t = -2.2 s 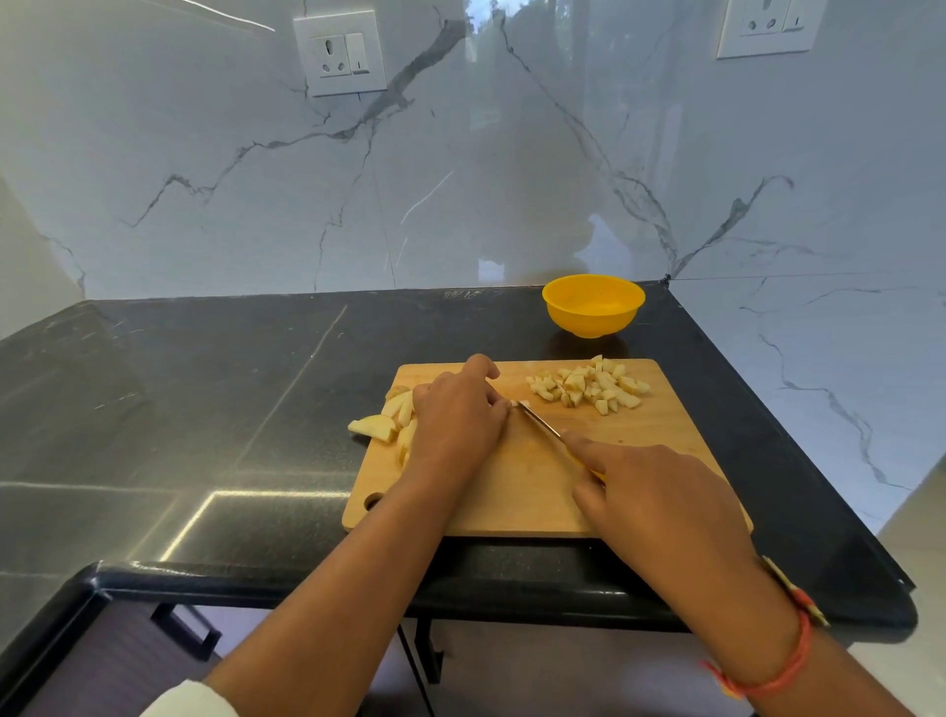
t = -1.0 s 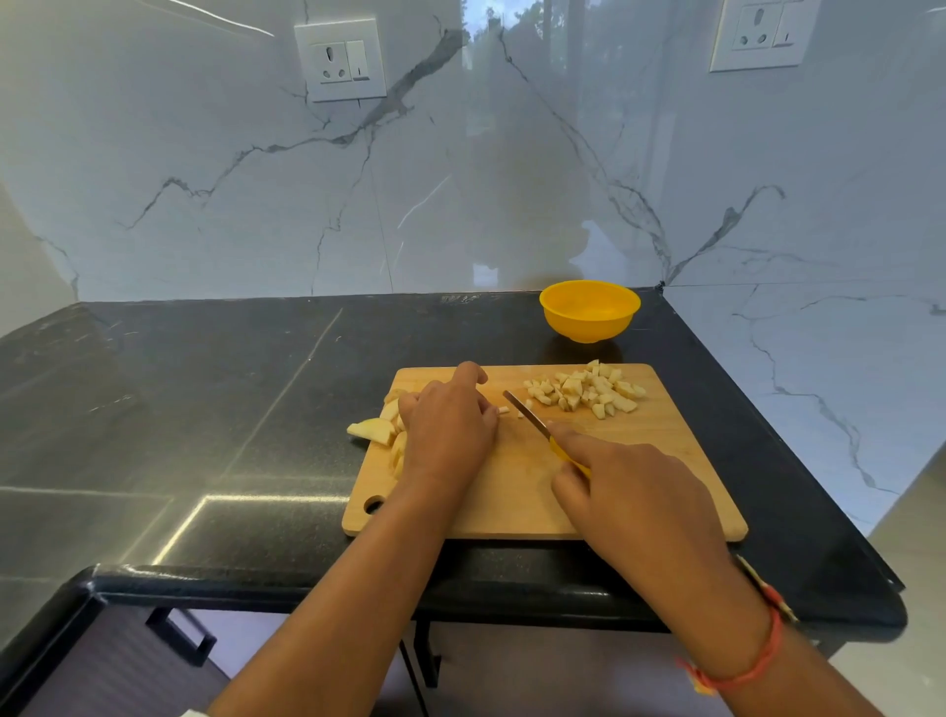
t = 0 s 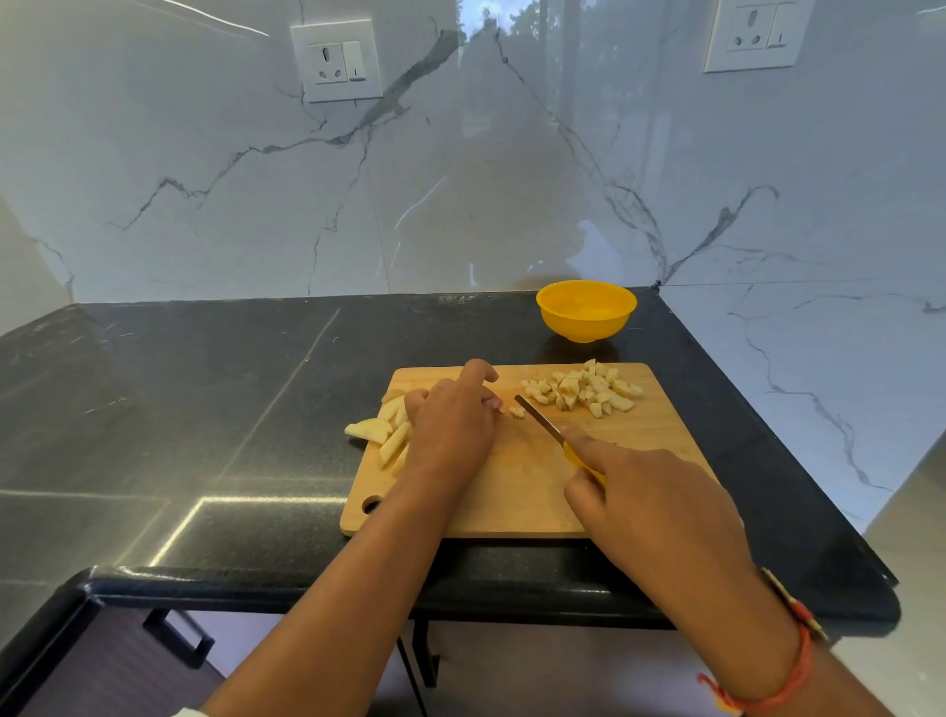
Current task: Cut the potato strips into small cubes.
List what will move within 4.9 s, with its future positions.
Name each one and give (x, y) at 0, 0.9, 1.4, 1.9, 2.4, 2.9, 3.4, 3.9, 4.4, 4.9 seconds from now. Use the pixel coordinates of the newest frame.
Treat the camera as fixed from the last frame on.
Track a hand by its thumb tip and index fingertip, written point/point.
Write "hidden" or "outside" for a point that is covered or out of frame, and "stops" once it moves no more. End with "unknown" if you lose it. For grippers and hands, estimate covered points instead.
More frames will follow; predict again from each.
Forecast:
yellow-handled knife: (563, 441) (537, 414) (538, 417) (548, 410) (556, 404) (544, 417) (544, 419) (538, 424) (545, 443) (554, 427)
pale potato strip: hidden hidden (438, 395) (486, 367) (494, 427) (497, 416) stops
left hand: (487, 387)/(491, 369) (412, 345)/(425, 344) (444, 392)/(440, 389) (487, 365)/(486, 364) (508, 406)/(513, 401) (492, 409)/(491, 391) (511, 400)/(499, 403) (501, 393)/(495, 394) (498, 393)/(497, 399) (491, 398)/(491, 383)
right hand: (573, 457)/(556, 404) (544, 426)/(536, 386) (542, 427)/(536, 387) (552, 419)/(549, 379) (558, 415)/(559, 377) (548, 425)/(546, 385) (545, 427)/(543, 387) (542, 431)/(536, 390) (552, 451)/(538, 405) (561, 437)/(551, 391)

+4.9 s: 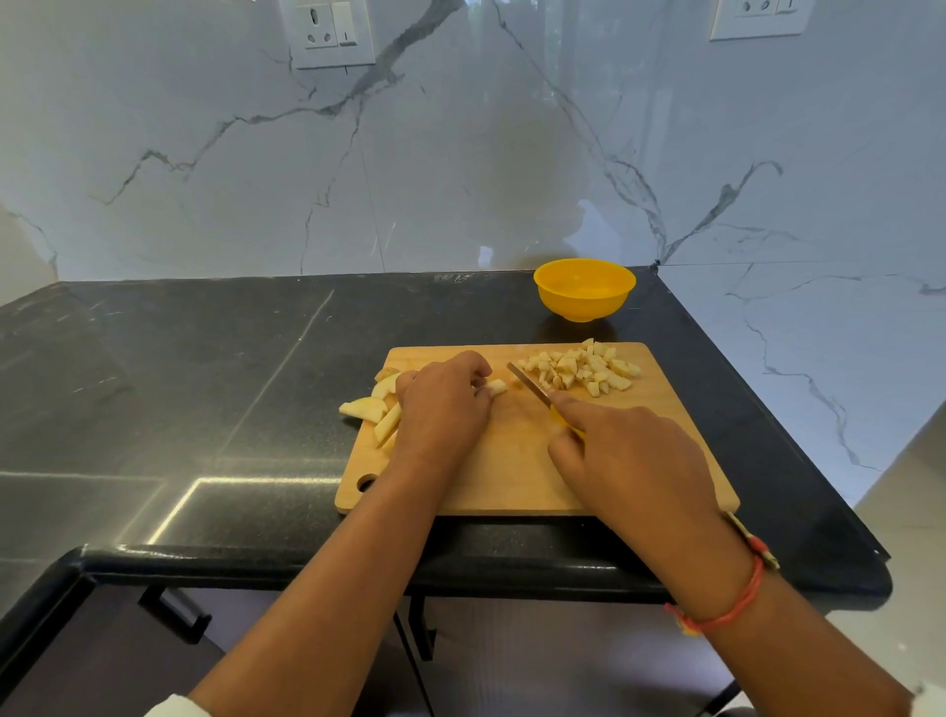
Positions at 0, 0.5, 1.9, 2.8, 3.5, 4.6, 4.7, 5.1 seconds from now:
yellow-handled knife: (551, 405) (525, 412) (555, 403) (525, 405) (557, 407) (544, 424) (539, 418) (510, 411)
left hand: (487, 376)/(487, 362) (490, 383)/(480, 370) (486, 373)/(480, 384) (488, 371)/(480, 381) (489, 374)/(481, 385) (487, 378)/(470, 356) stops
right hand: (558, 415)/(548, 369) (529, 420)/(516, 384) (558, 407)/(551, 374) (527, 411)/(520, 373) (571, 421)/(556, 374) (558, 439)/(541, 391) (546, 431)/(532, 383) (510, 418)/(500, 378)

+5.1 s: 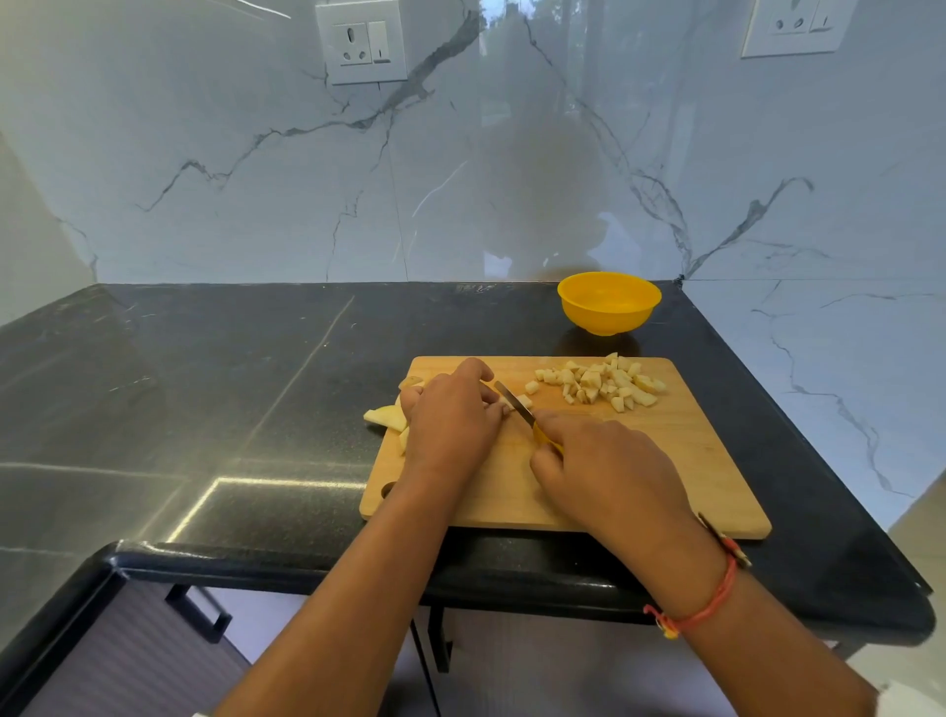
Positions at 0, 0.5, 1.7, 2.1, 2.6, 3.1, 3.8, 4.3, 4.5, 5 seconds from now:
yellow-handled knife: (535, 424) (569, 442) (588, 406) (602, 400) (583, 414) (562, 422) (561, 423) (563, 421) (574, 412) (569, 423)
pale potato strip: (504, 405) (504, 405) (510, 404) (529, 396) hidden hidden hidden hidden hidden hidden
pale potato strip: hidden hidden hidden hidden hidden hidden (429, 386) (451, 372) (491, 358) (531, 410)
left hand: (501, 391)/(489, 369) (507, 392)/(489, 369) (507, 393)/(497, 363) (530, 393)/(522, 362) (507, 383)/(509, 360) (455, 398)/(453, 392) (436, 389)/(437, 381) (463, 377)/(468, 376) (491, 358)/(496, 356) (528, 404)/(526, 398)
right hand: (535, 431)/(526, 390) (578, 454)/(560, 405) (604, 422)/(586, 378) (610, 412)/(603, 376) (592, 425)/(582, 383) (572, 433)/(563, 390) (570, 434)/(563, 390) (571, 433)/(564, 390) (579, 428)/(576, 386) (576, 434)/(565, 391)

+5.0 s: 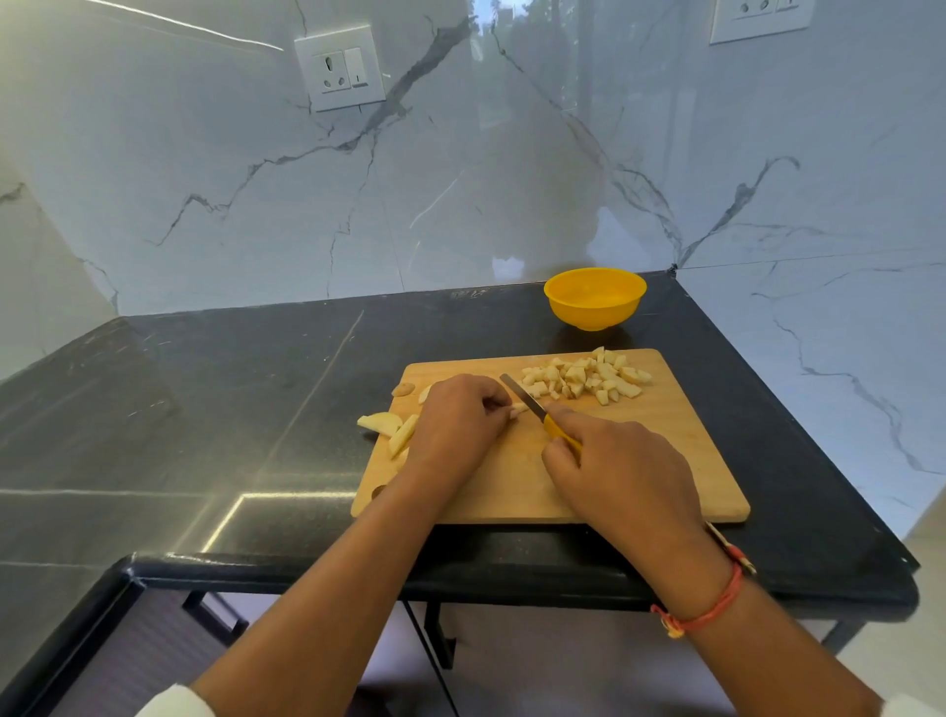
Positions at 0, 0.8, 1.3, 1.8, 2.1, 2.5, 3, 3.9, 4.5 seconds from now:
yellow-handled knife: (547, 418) (563, 438) (536, 420) (548, 435) (569, 431) (528, 424) (560, 439) (565, 446) (554, 426)
left hand: (513, 402)/(511, 397) (507, 399)/(511, 393) (502, 401)/(499, 380) (501, 402)/(497, 388) (501, 402)/(496, 385) (495, 404)/(495, 388) (495, 403)/(493, 386) (493, 397)/(491, 383) (452, 376)/(461, 362)
right hand: (553, 428)/(543, 388) (580, 452)/(562, 401) (540, 427)/(533, 384) (558, 447)/(543, 403) (584, 450)/(564, 404) (527, 432)/(517, 390) (567, 451)/(550, 407) (579, 464)/(562, 410) (559, 433)/(548, 391)

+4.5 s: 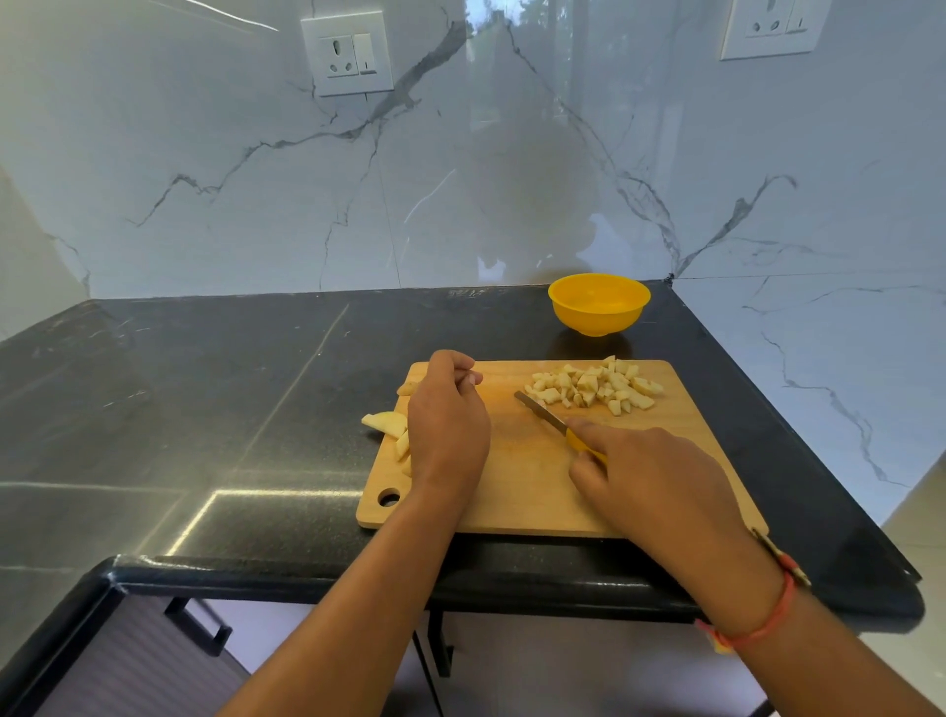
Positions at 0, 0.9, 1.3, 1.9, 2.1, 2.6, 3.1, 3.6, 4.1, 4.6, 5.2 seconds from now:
yellow-handled knife: (568, 432) (558, 421) (559, 420) (569, 414) (571, 412) (567, 428) (561, 429) (568, 442) (584, 424) (583, 434) (603, 421)
pale potato strip: (440, 391) (440, 391) (451, 390) (512, 372) (531, 424) (532, 415) (526, 411) stops
left hand: (461, 377)/(471, 363) (409, 385)/(407, 378) (433, 381)/(441, 382) (503, 380)/(507, 371) (526, 409)/(530, 399) (528, 407)/(521, 400) (522, 405)/(519, 406) (522, 403)/(521, 409) (518, 405)/(517, 400) stops
right hand: (574, 439)/(561, 397) (567, 433)/(559, 390) (569, 431)/(560, 388) (576, 426)/(571, 388) (577, 426)/(575, 388) (574, 438)/(566, 395) (567, 436)/(555, 399) (577, 452)/(561, 418) (591, 435)/(579, 392) (583, 430)/(577, 445) (616, 425)/(594, 401)

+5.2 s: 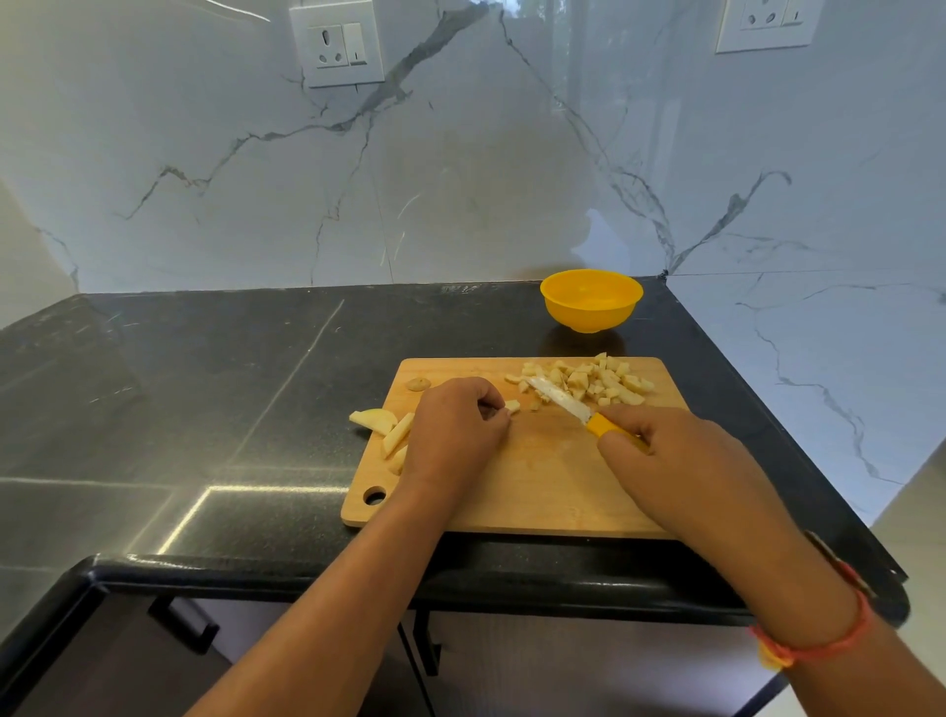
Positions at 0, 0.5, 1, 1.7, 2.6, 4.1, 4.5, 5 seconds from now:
yellow-handled knife: (591, 418) (579, 418) (533, 428) (537, 429) (536, 417) (546, 441) (573, 441) (549, 435)
left hand: (506, 406)/(506, 402) (505, 405)/(506, 401) (503, 404)/(507, 405) (507, 403)/(507, 406) (502, 404)/(506, 398) (496, 404)/(499, 402) (482, 397)/(495, 389) (483, 396)/(489, 395)
right hand: (603, 423)/(583, 398) (580, 426)/(572, 388) (537, 431)/(527, 390) (544, 438)/(530, 399) (538, 419)/(544, 428) (548, 444)/(562, 466) (578, 448)/(606, 484) (553, 437)/(570, 460)

